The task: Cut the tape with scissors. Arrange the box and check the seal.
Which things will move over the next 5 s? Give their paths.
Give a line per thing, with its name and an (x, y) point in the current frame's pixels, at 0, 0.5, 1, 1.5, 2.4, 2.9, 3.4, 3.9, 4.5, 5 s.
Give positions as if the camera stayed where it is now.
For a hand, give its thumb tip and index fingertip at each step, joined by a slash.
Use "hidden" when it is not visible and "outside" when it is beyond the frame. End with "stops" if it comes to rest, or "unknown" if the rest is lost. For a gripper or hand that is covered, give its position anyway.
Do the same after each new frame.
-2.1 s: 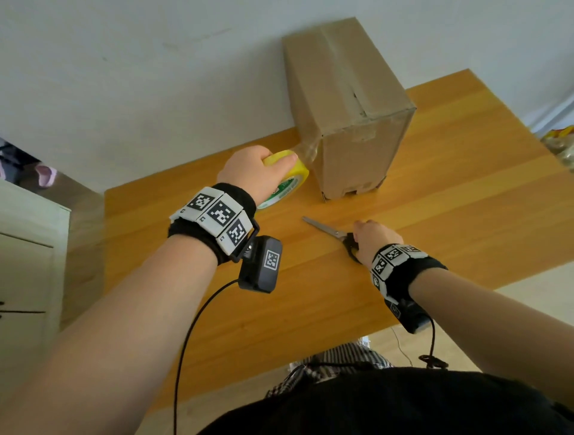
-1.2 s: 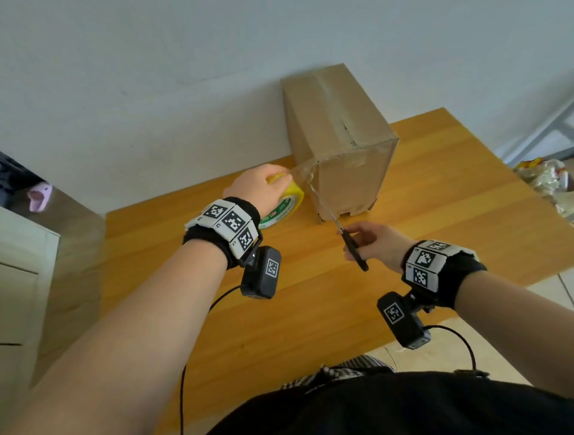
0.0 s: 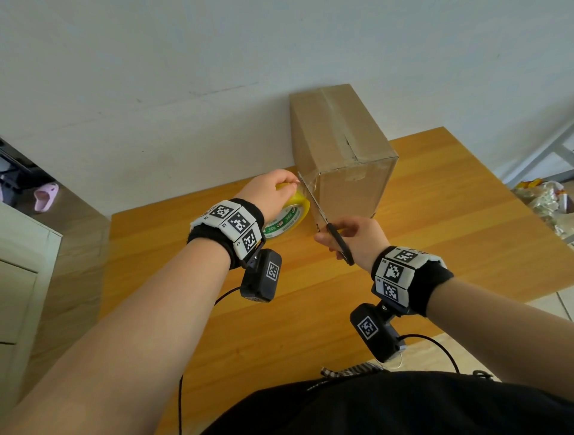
yellow roll of packing tape: (286, 213) (286, 216) (279, 229) (279, 243) (274, 242) (231, 247) (218, 255) (214, 260) (207, 259) (207, 259)
black-handled scissors: (327, 224) (332, 227) (333, 260) (328, 269) stops
left hand: (294, 182)/(299, 179) (294, 185)/(299, 184) (284, 199)/(291, 198) (286, 215)/(291, 213) (289, 217)/(291, 210) (248, 244)/(240, 210) (242, 268)/(231, 244) (247, 267)/(237, 243) (309, 191)/(304, 178) (324, 180)/(315, 175)
right hand: (314, 233)/(323, 227) (316, 237)/(327, 229) (340, 269)/(340, 256) (323, 250)/(322, 248) (292, 207)/(290, 207) (264, 228)/(265, 231) (265, 253)/(266, 256) (271, 253)/(270, 254) (330, 180)/(329, 176) (344, 181)/(334, 159)

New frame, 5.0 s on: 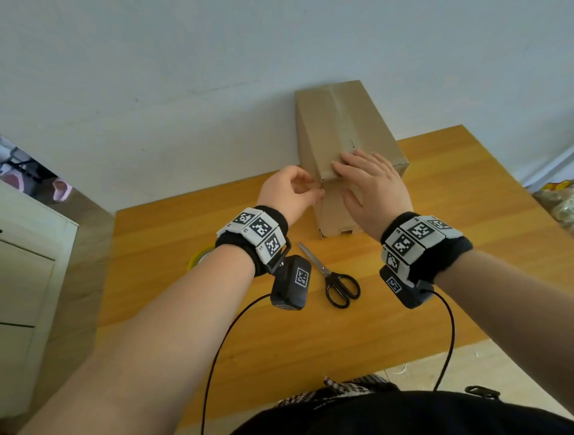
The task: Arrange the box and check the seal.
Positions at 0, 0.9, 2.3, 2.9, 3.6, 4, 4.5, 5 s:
left hand: (323, 187)/(314, 180) (313, 172)/(313, 179) (330, 166)/(312, 151) (318, 190)/(318, 183) (335, 178)/(317, 181) (340, 184)/(317, 181) (333, 158)/(308, 166) (337, 179)/(322, 171)
right hand: (345, 188)/(336, 164) (348, 184)/(333, 170) (378, 155)/(381, 139) (376, 157)/(378, 142) (376, 157)/(378, 144) (378, 158)/(380, 145) (384, 146)/(394, 134) (390, 163)/(387, 174)

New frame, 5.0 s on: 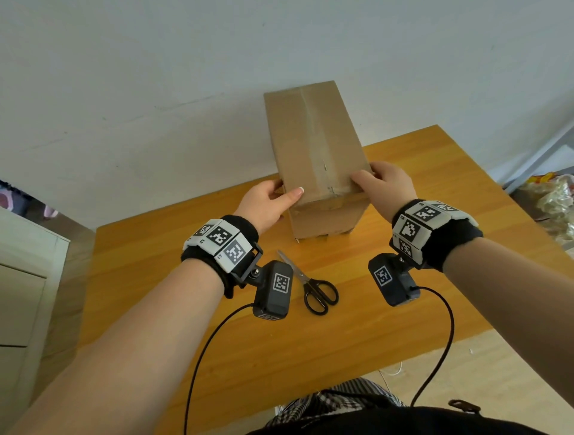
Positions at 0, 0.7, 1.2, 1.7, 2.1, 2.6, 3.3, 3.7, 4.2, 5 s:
brown cardboard box: (319, 163) (309, 188) (302, 213) (300, 214) (305, 181) (327, 177) (348, 173) (357, 164) (348, 171) (284, 158)
left hand: (301, 189)/(290, 181) (293, 220)/(267, 199) (228, 160)/(258, 184) (257, 190)/(264, 203) (278, 231)/(263, 197) (297, 239)/(286, 201) (330, 163)/(292, 163) (333, 148)/(297, 158) (289, 161)/(280, 152) (227, 152)/(220, 143)
right hand: (353, 170)/(352, 180) (328, 235)/(350, 197) (320, 226)/(344, 197) (341, 187)/(343, 198) (345, 215)/(347, 198) (346, 221)/(366, 197) (361, 218)/(356, 213) (355, 230)/(346, 224) (397, 146)/(433, 113) (338, 131)/(343, 128)

